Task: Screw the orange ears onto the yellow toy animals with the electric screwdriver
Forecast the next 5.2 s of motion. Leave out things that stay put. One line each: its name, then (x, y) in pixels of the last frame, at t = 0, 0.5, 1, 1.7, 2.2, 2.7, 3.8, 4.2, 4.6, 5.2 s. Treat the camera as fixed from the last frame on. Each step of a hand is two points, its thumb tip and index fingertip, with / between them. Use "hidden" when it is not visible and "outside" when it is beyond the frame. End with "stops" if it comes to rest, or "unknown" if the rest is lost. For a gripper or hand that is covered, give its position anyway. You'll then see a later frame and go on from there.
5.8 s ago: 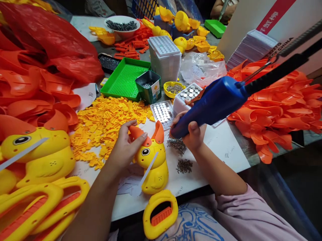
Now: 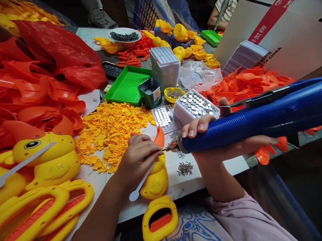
blue electric screwdriver: (254, 119) (258, 120) (253, 119) (256, 117) (257, 118) (255, 118) (246, 117) (240, 121) (237, 121) (250, 126)
left hand: (160, 151)/(163, 152) (160, 150)/(160, 151) (159, 149)/(158, 147) (158, 148)/(159, 144) (157, 148)/(160, 150) (148, 142)/(150, 140) (148, 142)/(153, 142) (152, 142)/(156, 139) (152, 141)/(157, 136) (154, 149)/(157, 145)
right hand: (277, 143)/(205, 132) (274, 141)/(214, 124) (264, 135)/(205, 123) (265, 138)/(213, 122) (275, 139)/(215, 127) (261, 135)/(216, 116) (246, 143)/(204, 127) (235, 156)/(195, 117) (221, 158)/(187, 120) (277, 150)/(209, 133)

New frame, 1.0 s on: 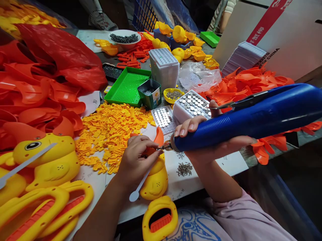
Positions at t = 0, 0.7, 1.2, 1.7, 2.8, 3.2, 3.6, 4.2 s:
blue electric screwdriver: (249, 119) (251, 118) (252, 119) (251, 118) (242, 117) (236, 122) (233, 121) (246, 126)
left hand: (158, 150)/(158, 147) (157, 149)/(158, 144) (156, 149)/(160, 150) (148, 143)/(149, 140) (148, 142)/(152, 142) (151, 142)/(156, 139) (152, 142)/(156, 137) (153, 149)/(156, 145)
right hand: (260, 135)/(202, 124) (260, 138)/(211, 122) (270, 139)/(212, 127) (257, 135)/(213, 116) (243, 143)/(202, 127) (231, 155)/(193, 117) (218, 158)/(185, 120) (271, 150)/(206, 133)

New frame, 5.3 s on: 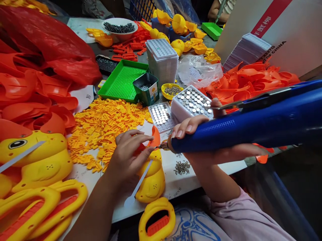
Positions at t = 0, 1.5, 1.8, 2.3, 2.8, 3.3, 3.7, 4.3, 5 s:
blue electric screwdriver: (249, 123) (283, 113) (243, 113) (218, 116) (219, 119) (220, 120) (213, 117) (207, 101) (192, 110)
yellow duck toy with orange beak and loop handle: (152, 181) (145, 181) (149, 184) (148, 184) (148, 185) (148, 185) (148, 185) (149, 181) (150, 176)
left hand: (152, 147)/(152, 141) (119, 139)/(108, 133) (127, 141)/(115, 131) (130, 140)/(119, 131) (130, 140)/(121, 132) (128, 140)/(120, 133) (128, 140)/(121, 134) (129, 143)/(118, 130) (134, 146)/(118, 129)
right hand: (261, 149)/(211, 133) (290, 144)/(208, 127) (244, 150)/(178, 121) (212, 147)/(165, 125) (199, 155)/(157, 136) (193, 164)/(149, 145) (192, 159)/(149, 140) (195, 119)/(180, 113) (183, 128)/(170, 119)

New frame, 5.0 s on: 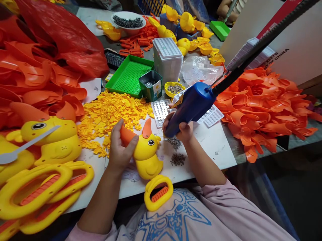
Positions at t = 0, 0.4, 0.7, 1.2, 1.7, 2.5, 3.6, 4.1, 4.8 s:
blue electric screwdriver: (190, 108) (198, 107) (200, 106) (192, 108) (221, 106) (244, 110) (235, 110) (231, 110) (230, 110)
right hand: (181, 124)/(170, 115) (189, 121)/(175, 114) (191, 119)/(176, 114) (182, 122)/(172, 114) (214, 122)/(187, 109) (238, 127)/(202, 111) (227, 129)/(195, 114) (222, 130)/(194, 113) (218, 129)/(192, 116)

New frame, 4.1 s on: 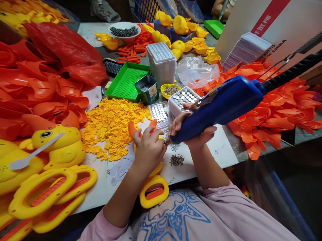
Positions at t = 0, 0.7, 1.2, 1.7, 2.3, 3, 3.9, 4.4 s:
blue electric screwdriver: (219, 108) (218, 109) (218, 110) (215, 110) (212, 109) (219, 100) (206, 86) (197, 89)
left hand: (164, 141)/(163, 145) (164, 141)/(163, 145) (164, 141)/(162, 145) (164, 141)/(162, 145) (169, 143)/(163, 141) (156, 142)/(148, 137) stops
right hand: (211, 128)/(185, 113) (207, 128)/(184, 116) (207, 129)/(181, 118) (204, 128)/(181, 115) (206, 128)/(179, 116) (215, 115)/(186, 105) (180, 115)/(162, 113) (165, 123)/(155, 126)

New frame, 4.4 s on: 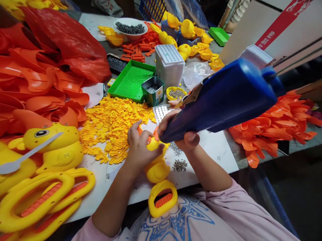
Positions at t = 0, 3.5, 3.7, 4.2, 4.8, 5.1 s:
blue electric screwdriver: (221, 100) (256, 155) (246, 170) (226, 173) (232, 162) (238, 166)
yellow duck toy with orange beak and loop handle: (158, 169) (141, 164) stops
right hand: (186, 132)/(169, 132) (286, 172)/(228, 141) (310, 205)/(232, 153) (265, 203)/(206, 145) (277, 201)/(212, 140) (254, 211)/(211, 146)

